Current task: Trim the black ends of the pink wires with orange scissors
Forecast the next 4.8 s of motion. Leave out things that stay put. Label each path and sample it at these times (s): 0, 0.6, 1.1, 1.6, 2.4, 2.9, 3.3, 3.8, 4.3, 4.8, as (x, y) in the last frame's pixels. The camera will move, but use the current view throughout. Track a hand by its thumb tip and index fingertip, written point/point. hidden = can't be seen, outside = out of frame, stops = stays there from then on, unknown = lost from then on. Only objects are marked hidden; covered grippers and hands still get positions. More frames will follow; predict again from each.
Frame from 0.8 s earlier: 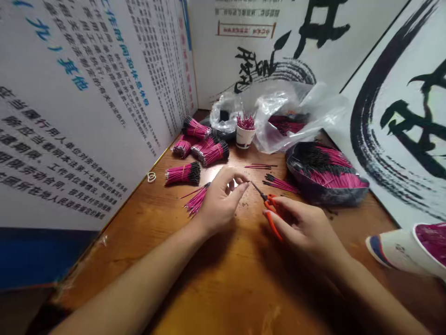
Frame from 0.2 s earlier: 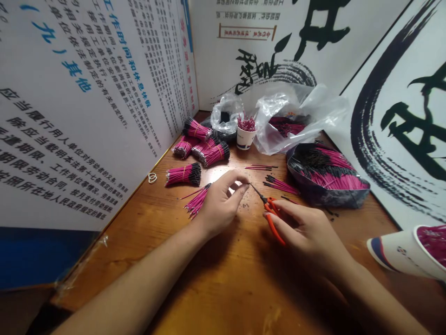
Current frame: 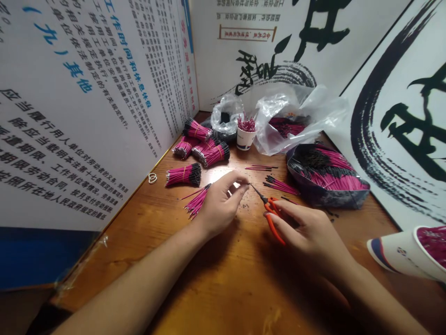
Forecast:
right hand: (270, 215)/(266, 214) (268, 216)/(267, 218) (271, 215)/(267, 216) (268, 216)/(269, 219) (267, 216)/(272, 224) (267, 216)/(271, 223) (267, 215)/(271, 223) (268, 216)/(270, 220) (271, 215)/(269, 215) (270, 215)/(268, 216)

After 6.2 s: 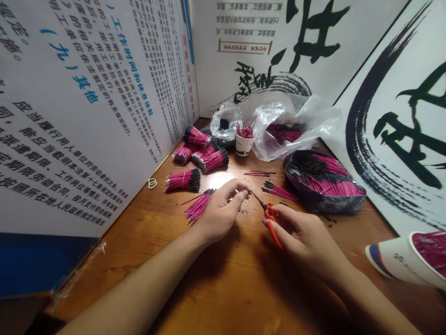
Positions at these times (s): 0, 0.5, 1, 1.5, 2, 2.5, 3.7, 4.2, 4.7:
orange-handled scissors: (268, 212) (268, 213) (270, 212) (281, 204) (285, 201) (286, 203) (268, 209) stops
left hand: (248, 193)/(251, 197) (248, 192)/(251, 197) (248, 191)/(250, 197) (221, 189)/(219, 194) (218, 193)/(217, 194) (235, 199)/(234, 200) (252, 196)/(248, 197) (248, 191)/(250, 194) (246, 190)/(252, 193)
right hand: (266, 221)/(267, 225) (268, 221)/(269, 227) (267, 221)/(271, 228) (280, 209)/(282, 210) (287, 206)/(288, 207) (286, 208)/(288, 210) (268, 219)/(266, 218) (269, 218)/(263, 212) (269, 219)/(265, 214)

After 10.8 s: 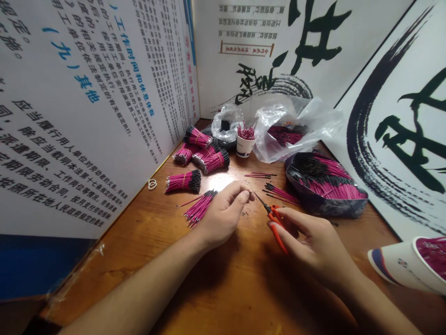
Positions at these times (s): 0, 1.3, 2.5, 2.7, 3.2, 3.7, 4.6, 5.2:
orange-handled scissors: (272, 215) (271, 216) (273, 214) (271, 215) (276, 214) (299, 199) (282, 216) (268, 215)
pink wire with black end: (247, 195) (247, 195) (247, 195) (247, 195) (247, 195) (225, 188) hidden hidden
pink wire with black end: hidden hidden hidden hidden hidden hidden (256, 217) (242, 198)
left hand: (250, 192)/(253, 203) (251, 192)/(255, 201) (249, 192)/(254, 203) (250, 192)/(254, 204) (250, 192)/(255, 204) (231, 187)/(229, 193) (274, 222)/(271, 223) (252, 197)/(248, 199)
right hand: (273, 224)/(269, 223) (271, 226)/(268, 224) (272, 223)/(270, 222) (271, 225)/(268, 222) (275, 223)/(271, 223) (297, 205)/(297, 203) (267, 226)/(269, 218) (266, 224)/(266, 223)

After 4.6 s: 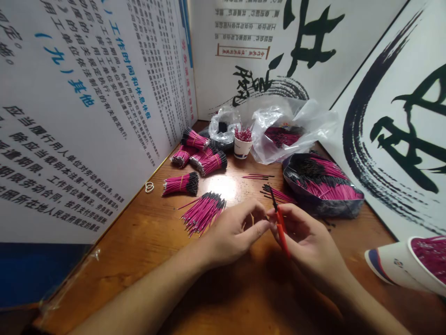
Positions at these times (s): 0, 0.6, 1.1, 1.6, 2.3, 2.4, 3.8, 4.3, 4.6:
orange-handled scissors: (279, 219) (265, 217) stops
pink wire with black end: (254, 220) (239, 201) (236, 202) (238, 195) stops
left hand: (271, 225)/(268, 226) (249, 199)/(245, 202) (245, 199)/(243, 201) (241, 193)/(243, 201) (245, 196)/(246, 199) (245, 195)/(246, 199) (246, 198)/(249, 201) stops

